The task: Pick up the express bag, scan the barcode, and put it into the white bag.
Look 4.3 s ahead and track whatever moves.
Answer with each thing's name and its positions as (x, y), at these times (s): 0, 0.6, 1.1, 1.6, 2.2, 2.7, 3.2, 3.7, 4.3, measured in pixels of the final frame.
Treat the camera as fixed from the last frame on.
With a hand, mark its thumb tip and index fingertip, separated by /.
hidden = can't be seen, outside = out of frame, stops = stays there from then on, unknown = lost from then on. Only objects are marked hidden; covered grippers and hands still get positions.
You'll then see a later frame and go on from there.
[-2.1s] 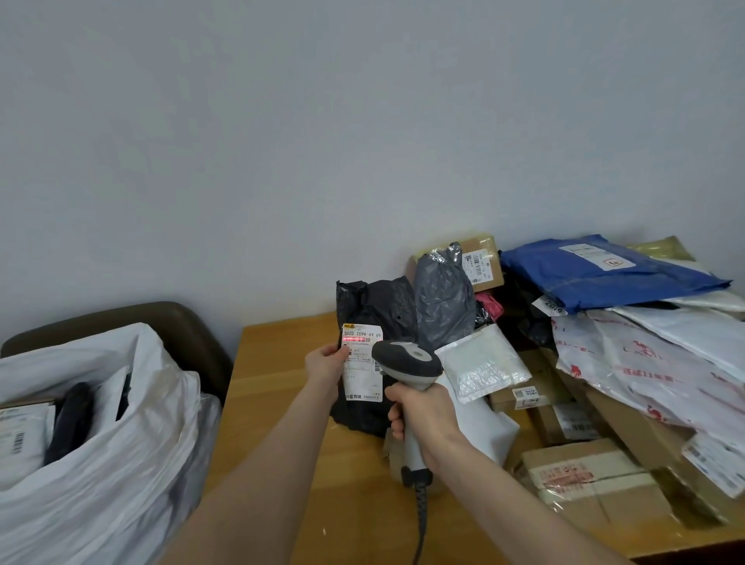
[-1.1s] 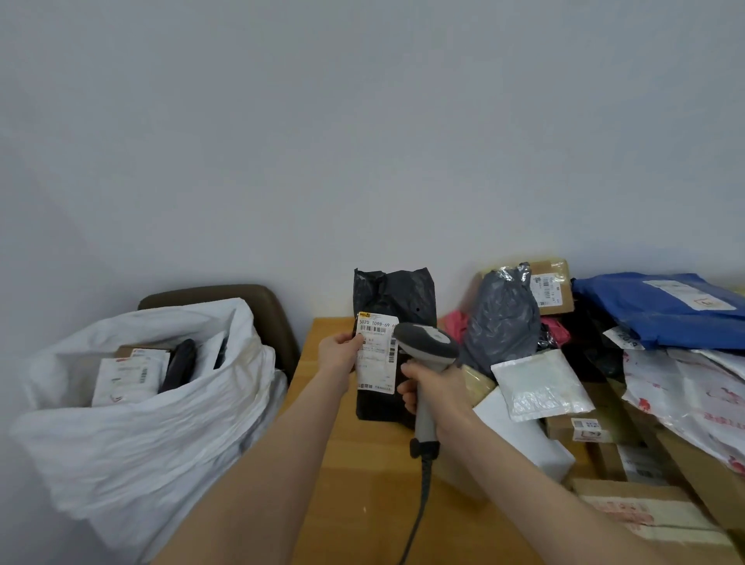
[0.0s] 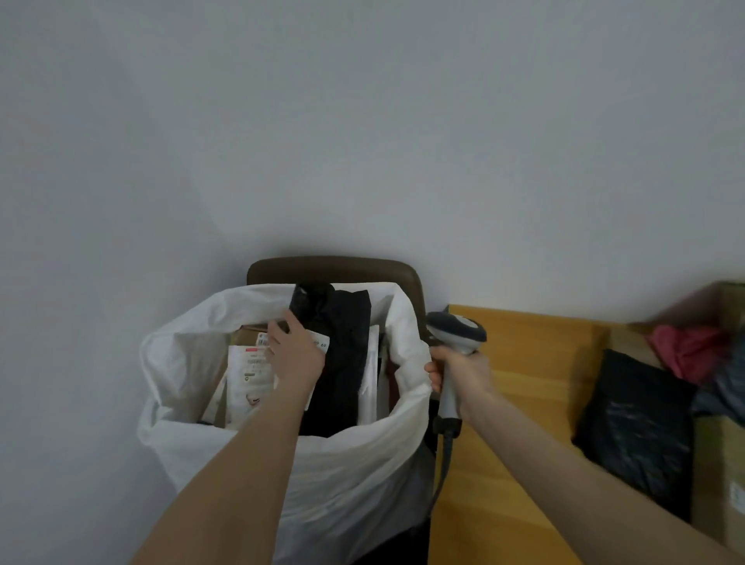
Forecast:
handheld barcode scanner: (454, 344) (700, 410) outside outside outside (714, 392) (725, 385) (681, 406) (652, 419)
narrow black express bag: (332, 359) (296, 351) stops
wide black taped express bag: (638, 429) (638, 429) (661, 422) (728, 346) (666, 394) (635, 398) (640, 413) (611, 423) (592, 420)
left hand: (317, 350)/(280, 310) (590, 373)/(574, 335) (635, 404)/(592, 391) (651, 311)/(645, 313) (617, 425)/(609, 410) (588, 396)/(527, 371) (548, 405)/(545, 407) (572, 364)/(568, 340) (569, 424)/(516, 414)
right hand: (430, 356)/(429, 359) (658, 412)/(656, 423) outside outside outside (683, 394)/(684, 398) (695, 390)/(699, 396) (656, 412)/(663, 407) (635, 431)/(641, 420)

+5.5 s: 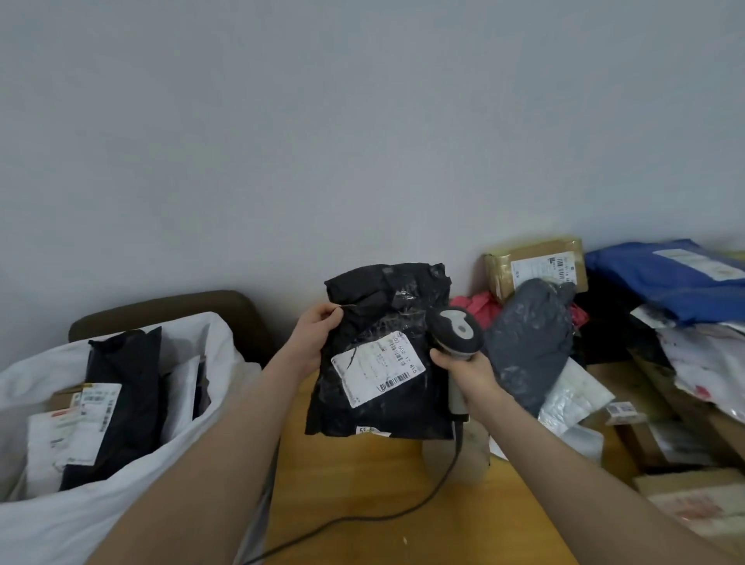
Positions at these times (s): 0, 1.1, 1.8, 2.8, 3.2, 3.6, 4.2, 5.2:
handheld barcode scanner: (456, 343) (446, 370) (473, 339) (416, 388) (413, 391) (409, 389) (417, 393) (213, 354)
wide black taped express bag: (382, 352) (355, 343) (403, 341) (391, 313) (376, 312) (374, 310) (366, 309) (141, 283)
left hand: (341, 312)/(345, 315) (351, 325)/(350, 326) (358, 335)/(344, 347) (339, 329)/(341, 323) (329, 329)/(326, 324) (327, 330)/(324, 323) (324, 335)/(321, 329) (31, 354)/(43, 344)
right hand: (427, 356)/(440, 349) (421, 383)/(431, 386) (441, 355)/(453, 353) (392, 409)/(395, 419) (389, 416)/(392, 420) (383, 416)/(386, 419) (393, 424)/(404, 436) (192, 381)/(190, 385)

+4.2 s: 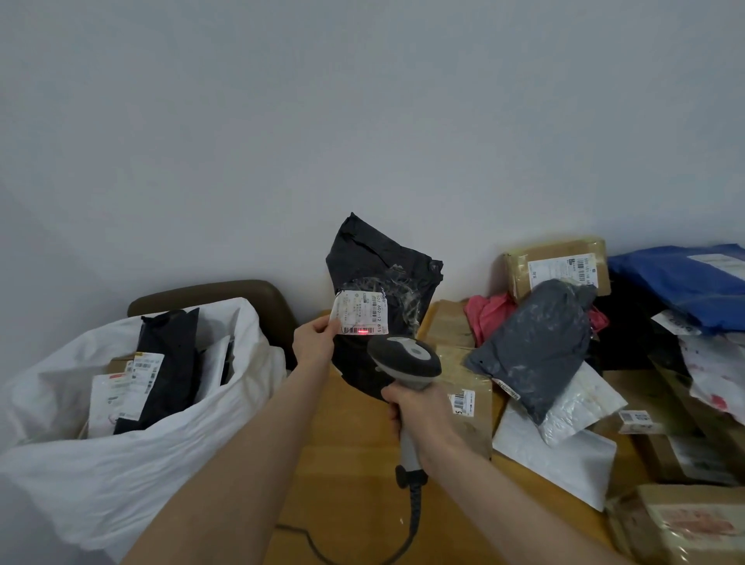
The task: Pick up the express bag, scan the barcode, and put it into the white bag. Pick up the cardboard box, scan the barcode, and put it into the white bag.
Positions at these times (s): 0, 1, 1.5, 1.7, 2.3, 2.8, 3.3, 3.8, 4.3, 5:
handheld barcode scanner: (406, 374) (232, 327) (221, 362) (268, 361) (545, 382) (507, 380) (508, 347) (478, 357) (473, 361) (426, 384)
wide black taped express bag: (381, 303) (182, 269) (190, 361) (176, 366) stops
long cardboard box with 010 label: (463, 402) (463, 402) (463, 402) (463, 402) (458, 411) (458, 400) (406, 337) (401, 334) (400, 332) (394, 358)
left hand: (335, 321)/(333, 316) (95, 319)/(104, 312) (122, 381)/(102, 359) (197, 340)/(195, 317) (455, 389)/(440, 376) (447, 388)/(440, 390) (373, 355)/(392, 331) (361, 337)/(381, 319) (378, 335)/(369, 329) (373, 361)/(362, 341)
right hand: (383, 401)/(390, 411) (214, 349)/(212, 353) (204, 382)/(198, 384) (249, 376)/(245, 379) (517, 394)/(516, 399) (484, 390)/(490, 387) (476, 339)/(484, 356) (446, 348)/(456, 367) (442, 364)/(454, 367) (403, 403)/(403, 417)

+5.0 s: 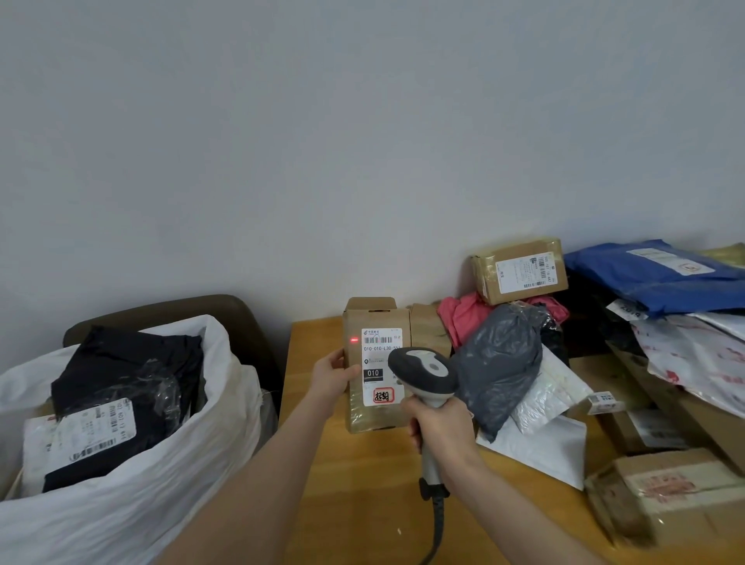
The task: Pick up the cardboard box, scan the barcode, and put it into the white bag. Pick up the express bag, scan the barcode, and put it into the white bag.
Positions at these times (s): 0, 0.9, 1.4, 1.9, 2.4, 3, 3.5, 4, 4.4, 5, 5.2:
handheld barcode scanner: (425, 387) (424, 381) (437, 373) (376, 335) (95, 355) (96, 389) (144, 372) (195, 370) (394, 388) (561, 376) (549, 373)
long cardboard box with 010 label: (378, 365) (376, 362) (383, 360) (333, 340) (59, 366) (64, 437) (50, 443) (44, 439) stops
left hand: (360, 369)/(345, 350) (358, 367)/(343, 348) (365, 365)/(350, 348) (309, 345)/(296, 331) outside (84, 431)/(74, 389) (57, 443)/(68, 409) (128, 379)/(130, 357) (317, 366)/(318, 339) (483, 370)/(461, 338) (478, 366)/(465, 348)
right hand: (403, 408)/(407, 423) (402, 403)/(405, 414) (419, 397)/(423, 409) (353, 357)/(354, 358) (73, 382)/(70, 389) (62, 411)/(87, 405) (120, 385)/(123, 395) (167, 381)/(172, 389) (368, 392)/(369, 404) (534, 376)/(537, 385) (524, 371)/(534, 378)

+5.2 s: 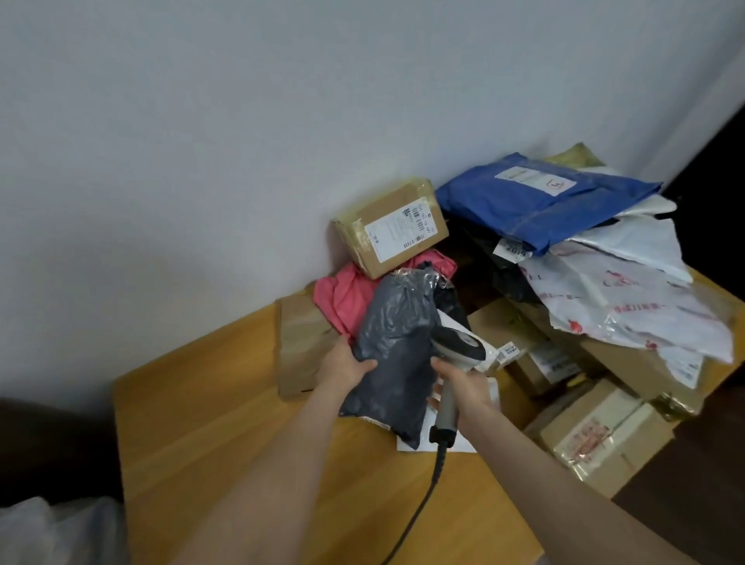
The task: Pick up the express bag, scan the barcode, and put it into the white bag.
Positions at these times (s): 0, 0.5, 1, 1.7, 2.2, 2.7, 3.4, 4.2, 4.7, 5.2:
handheld barcode scanner: (456, 355) (464, 338) (479, 312) (489, 307) (459, 410) (460, 443) (473, 474) outside outside (286, 353)
gray express bag: (396, 352) (374, 336) (345, 323) (351, 327) (305, 305) (300, 315) (288, 331) outside outside outside
left hand: (378, 362)/(357, 341) (352, 334)/(343, 325) (309, 374)/(328, 378) (339, 390)/(334, 380) (296, 361)/(297, 357) (285, 368)/(286, 365) (275, 395)/(277, 395) outside outside (202, 366)/(178, 334)
right hand: (430, 362)/(442, 367) (426, 349)/(437, 357) (429, 343)/(438, 329) (444, 320)/(448, 318) (422, 433)/(431, 458) (430, 482)/(448, 510) (447, 521)/(474, 556) outside outside (263, 370)/(263, 384)

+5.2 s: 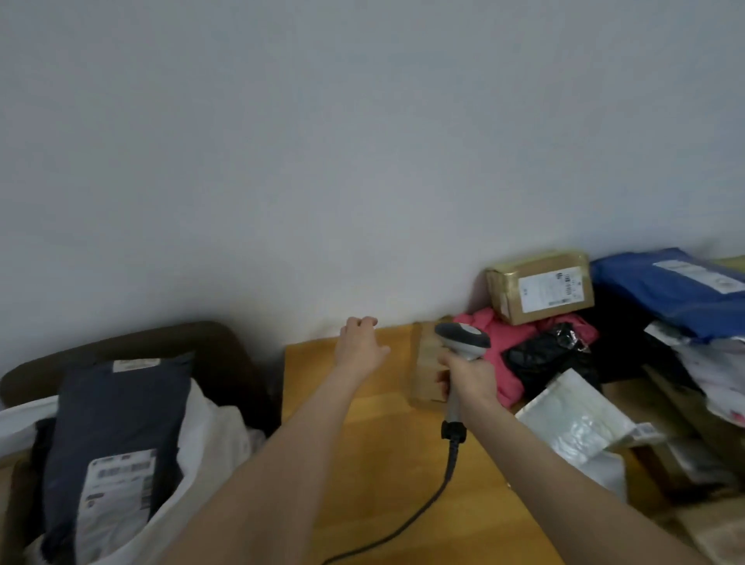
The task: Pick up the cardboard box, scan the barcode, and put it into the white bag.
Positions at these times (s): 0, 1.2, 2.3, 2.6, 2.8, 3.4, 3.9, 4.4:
handheld barcode scanner: (461, 351) (585, 299) (442, 376) (421, 365) (362, 360) (70, 455) (110, 459) (275, 457)
cardboard box with yellow tape: (541, 288) (491, 296) (377, 350) (353, 345) (292, 349) outside (13, 510) outside
left hand: (386, 345)/(371, 318) (495, 291)/(468, 297) (365, 374)/(336, 366) (336, 372)/(313, 367) (275, 376)/(256, 373) outside (14, 506)/outside (189, 400)/(190, 358)
right hand: (439, 359)/(439, 368) (555, 301)/(556, 303) (417, 396)/(413, 400) (391, 382)/(390, 388) (330, 381)/(331, 389) (33, 486)/(38, 497) (77, 478)/(85, 488) (242, 446)/(252, 462)

